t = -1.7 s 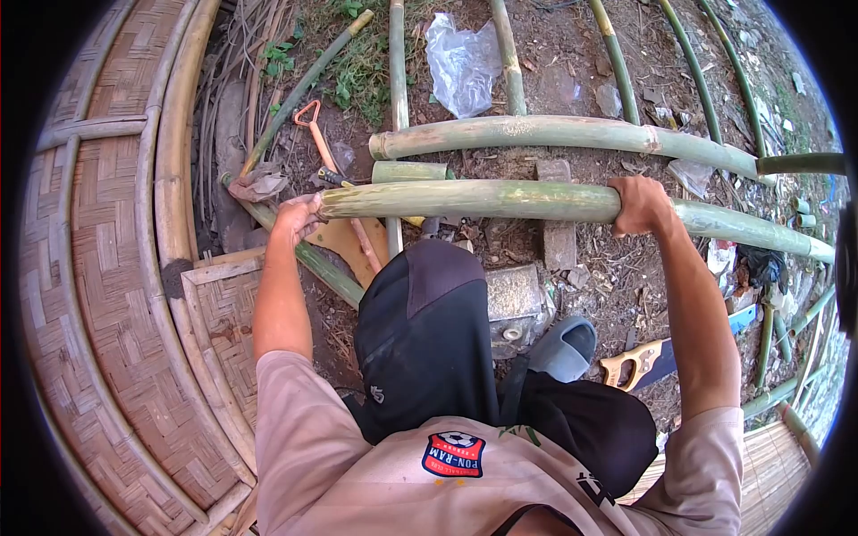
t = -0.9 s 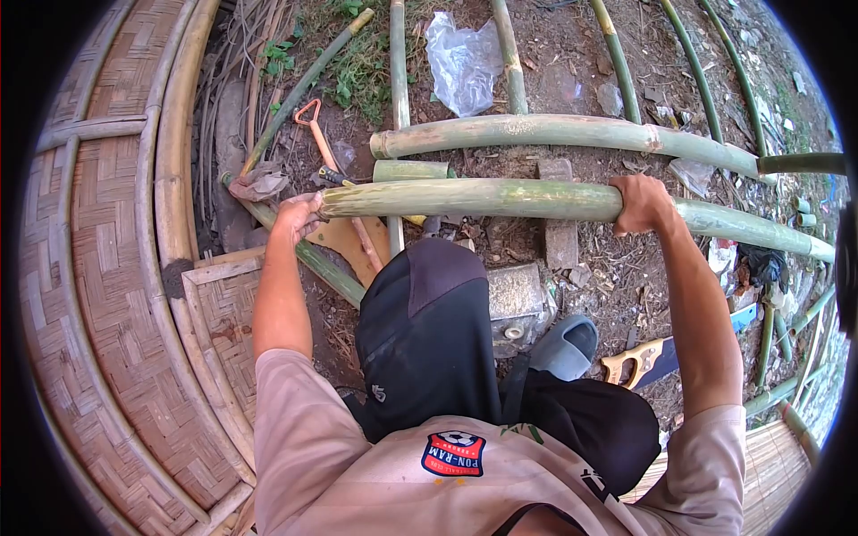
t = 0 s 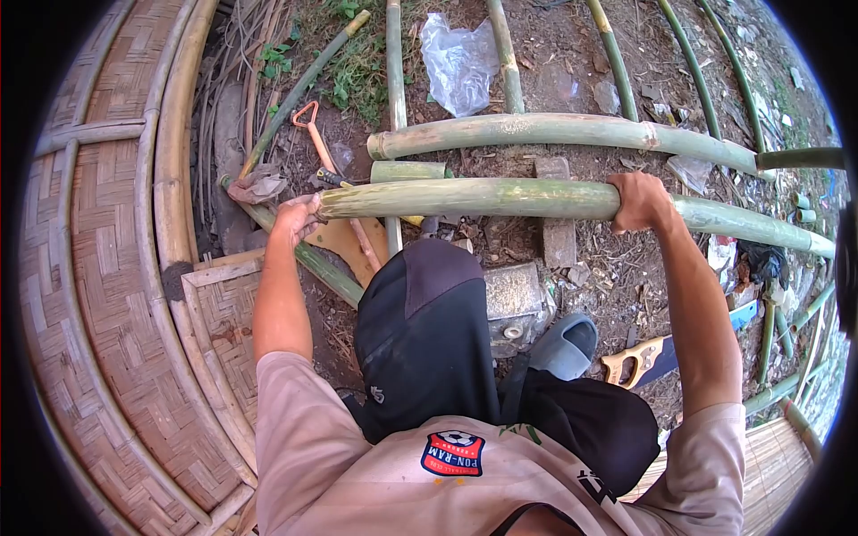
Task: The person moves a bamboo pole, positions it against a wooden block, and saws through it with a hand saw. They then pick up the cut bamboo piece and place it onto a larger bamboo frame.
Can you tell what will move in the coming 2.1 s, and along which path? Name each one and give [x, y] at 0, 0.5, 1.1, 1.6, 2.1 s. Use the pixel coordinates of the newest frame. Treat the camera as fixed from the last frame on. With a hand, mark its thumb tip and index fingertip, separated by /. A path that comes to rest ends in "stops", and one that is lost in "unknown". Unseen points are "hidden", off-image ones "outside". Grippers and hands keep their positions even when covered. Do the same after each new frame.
long thick green bamboo pole: [563, 198] [579, 211] [584, 222] [578, 234] [565, 211]
left hand: [317, 196]/[318, 198] [310, 211]/[317, 208] [332, 224]/[333, 219] [333, 231]/[333, 226] [332, 214]/[332, 205]
right hand: [620, 226]/[616, 198] [617, 225]/[614, 200] [614, 252]/[631, 189] [607, 263]/[626, 217] [620, 236]/[630, 198]

